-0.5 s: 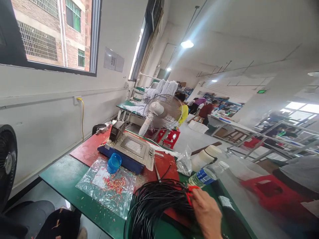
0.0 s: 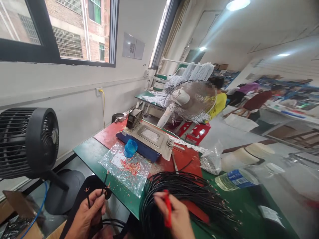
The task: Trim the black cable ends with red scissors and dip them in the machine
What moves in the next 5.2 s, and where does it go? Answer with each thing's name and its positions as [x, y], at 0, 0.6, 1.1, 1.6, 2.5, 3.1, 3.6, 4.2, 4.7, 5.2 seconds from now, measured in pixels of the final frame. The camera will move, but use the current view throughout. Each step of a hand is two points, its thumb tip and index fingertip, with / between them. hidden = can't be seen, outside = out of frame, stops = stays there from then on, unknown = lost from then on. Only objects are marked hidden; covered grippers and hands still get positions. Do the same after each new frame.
red-handled scissors: [167, 206] [127, 190] [120, 178] [124, 176] [133, 182] [144, 175] [142, 178] [138, 182] [138, 181] [138, 186]
black cable with stripped ends: [98, 197] [100, 194] [97, 183] [102, 176] [116, 168] [127, 173] [125, 176] [122, 178] stops
left hand: [103, 195]/[106, 195] [111, 192]/[110, 200] [107, 176]/[107, 184] [113, 170]/[114, 177] [126, 165]/[125, 170] [133, 172]/[133, 175] [132, 174]/[131, 182] [129, 175]/[129, 184] [129, 175]/[129, 184] [129, 175]/[129, 187]
right hand: [158, 199]/[157, 197] [116, 185]/[114, 194] [110, 176]/[110, 178] [115, 171]/[116, 177] [126, 180]/[135, 188] [138, 167]/[136, 181] [137, 170]/[134, 184] [133, 174]/[130, 186] [131, 173]/[129, 187] [129, 180]/[130, 191]

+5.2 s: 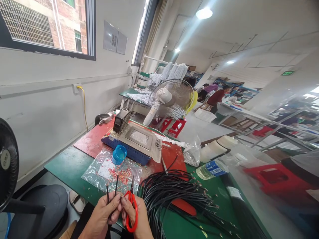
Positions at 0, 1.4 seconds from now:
red-handled scissors: [131, 204] [142, 209]
black cable with stripped ends: [112, 199] [117, 207]
left hand: [120, 195]/[120, 207] [127, 204]/[127, 208]
right hand: [121, 199]/[122, 211] [135, 199]/[130, 215]

